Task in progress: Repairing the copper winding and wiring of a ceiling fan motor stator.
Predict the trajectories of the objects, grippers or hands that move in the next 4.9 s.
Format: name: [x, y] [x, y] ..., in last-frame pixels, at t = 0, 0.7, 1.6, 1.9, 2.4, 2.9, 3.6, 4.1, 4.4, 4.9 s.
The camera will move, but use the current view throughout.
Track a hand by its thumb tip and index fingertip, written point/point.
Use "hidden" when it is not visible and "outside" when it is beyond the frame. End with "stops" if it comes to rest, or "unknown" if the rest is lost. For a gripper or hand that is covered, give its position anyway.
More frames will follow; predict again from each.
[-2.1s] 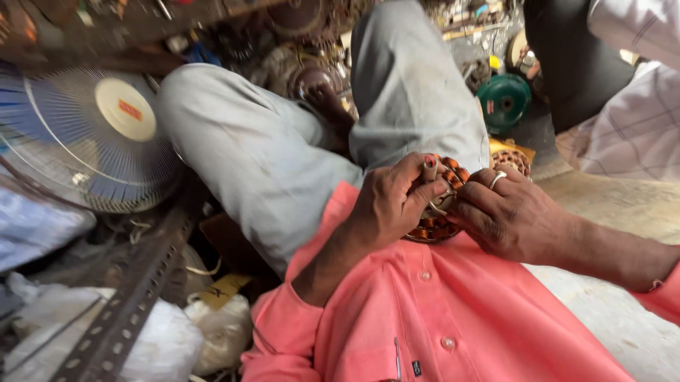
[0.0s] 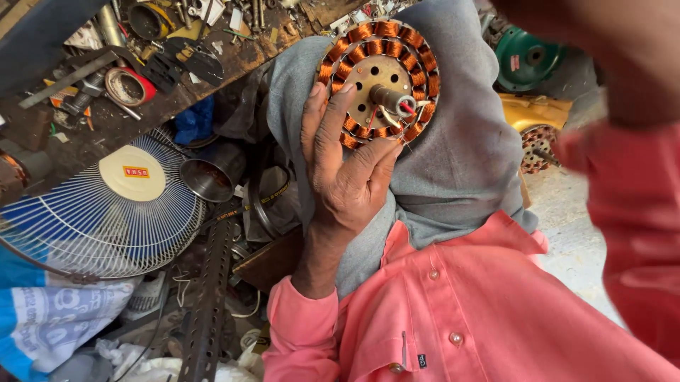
copper-wound ceiling fan stator: [377, 85] [380, 96] [369, 99] [369, 99] [369, 99] [374, 98] [369, 94] [371, 95] [374, 101] [377, 103]
orange-handled scissors: hidden [452, 189] [495, 6] outside outside hidden hidden hidden hidden hidden
left hand: [404, 143]/[395, 138] [401, 151]/[390, 146] [189, 52]/[185, 52] outside [288, 93]/[279, 104] [381, 138]/[396, 133] [378, 129]/[369, 126] [380, 125]/[383, 116] [387, 132]/[392, 119] [396, 130]/[405, 124]

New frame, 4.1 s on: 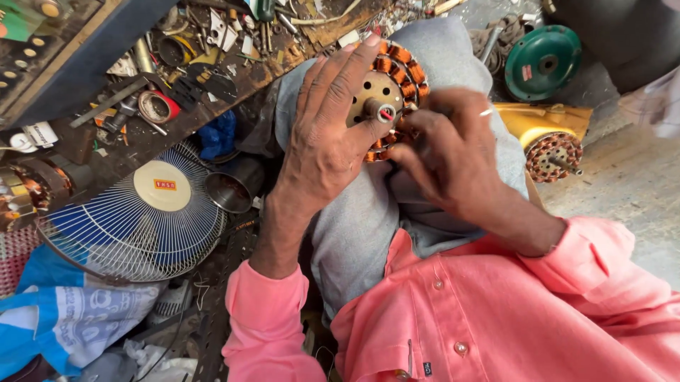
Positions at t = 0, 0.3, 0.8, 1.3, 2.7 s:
left hand: [384, 125]/[387, 117] [391, 132]/[394, 118] [399, 129]/[404, 122] [398, 125]/[399, 121] [408, 132]/[404, 124]
right hand: [401, 147]/[410, 120] [416, 147]/[406, 126] [407, 153]/[405, 131] [403, 146]/[406, 136] [411, 143]/[418, 132]

